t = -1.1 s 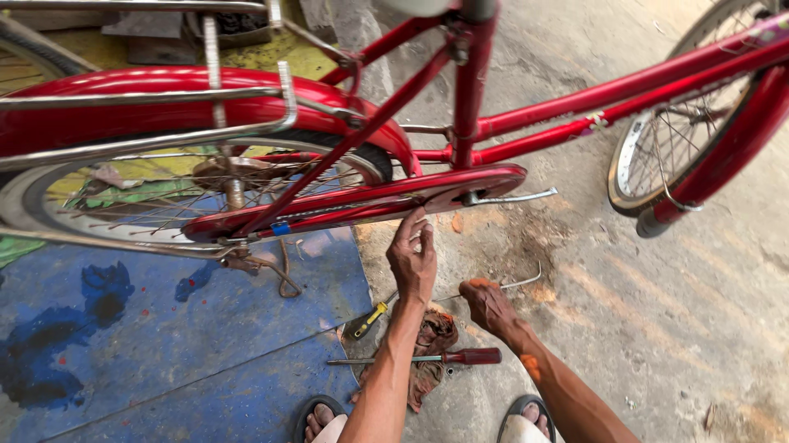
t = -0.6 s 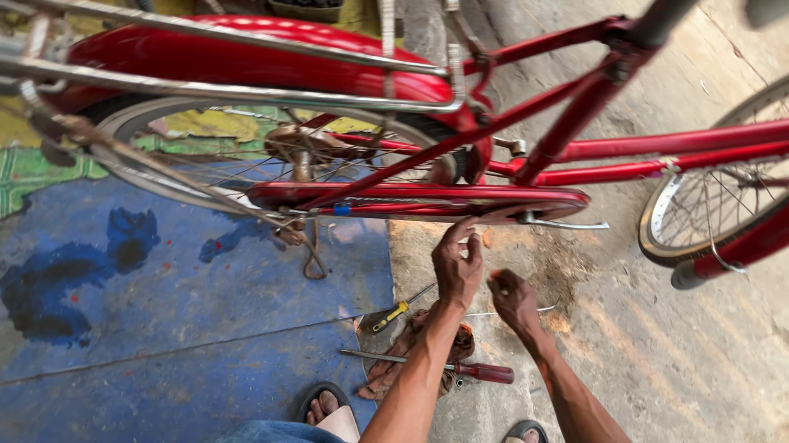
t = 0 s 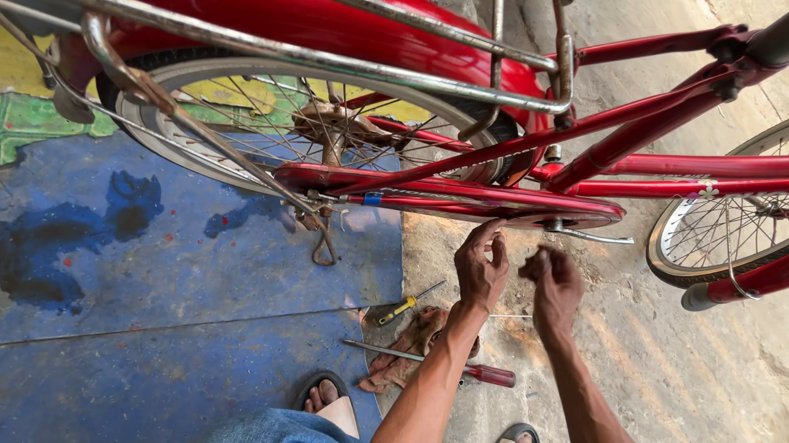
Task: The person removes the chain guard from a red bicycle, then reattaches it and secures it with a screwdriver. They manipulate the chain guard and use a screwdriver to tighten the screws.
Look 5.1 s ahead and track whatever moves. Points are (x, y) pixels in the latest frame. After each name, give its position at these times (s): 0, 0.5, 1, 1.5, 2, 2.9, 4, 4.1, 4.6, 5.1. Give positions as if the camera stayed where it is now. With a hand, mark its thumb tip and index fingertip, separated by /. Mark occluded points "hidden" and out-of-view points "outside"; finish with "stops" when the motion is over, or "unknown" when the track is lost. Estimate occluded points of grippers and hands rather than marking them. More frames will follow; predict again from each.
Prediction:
red chain guard: (462, 201) (458, 200) (478, 202) (546, 219) (579, 233) (590, 240) (596, 243) (594, 244) (588, 240) (600, 241)
left hand: (504, 221)/(507, 201) (503, 219)/(505, 205) (514, 235)/(517, 211) (550, 246)/(552, 227) (590, 239)/(616, 218) (576, 235)/(603, 212) stops
right hand: (539, 250)/(537, 245) (548, 230)/(545, 222) (540, 232)/(543, 216) (547, 253)/(548, 241) (561, 240)/(557, 233) (560, 241)/(559, 226) (575, 242)/(564, 223) (569, 242)/(562, 224) (545, 239)/(551, 222) (591, 243)/(577, 222)

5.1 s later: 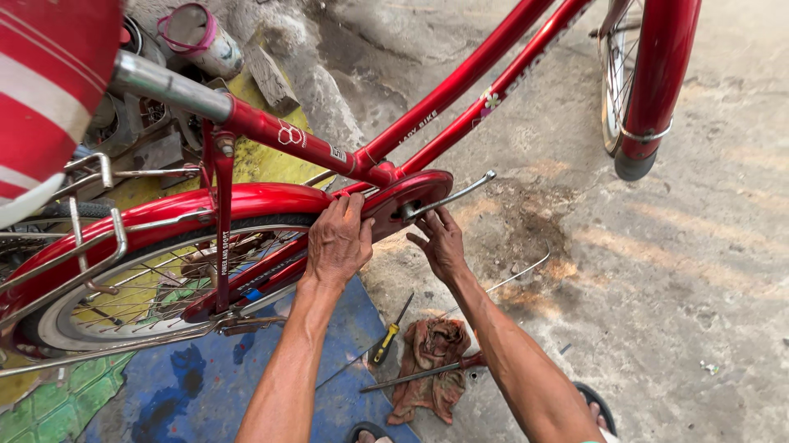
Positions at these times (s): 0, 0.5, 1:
left hand: (370, 224)/(360, 202) (366, 230)/(361, 199) (353, 237)/(366, 197)
right hand: (428, 207)/(424, 191) (427, 209)/(425, 191) (450, 205)/(451, 185)

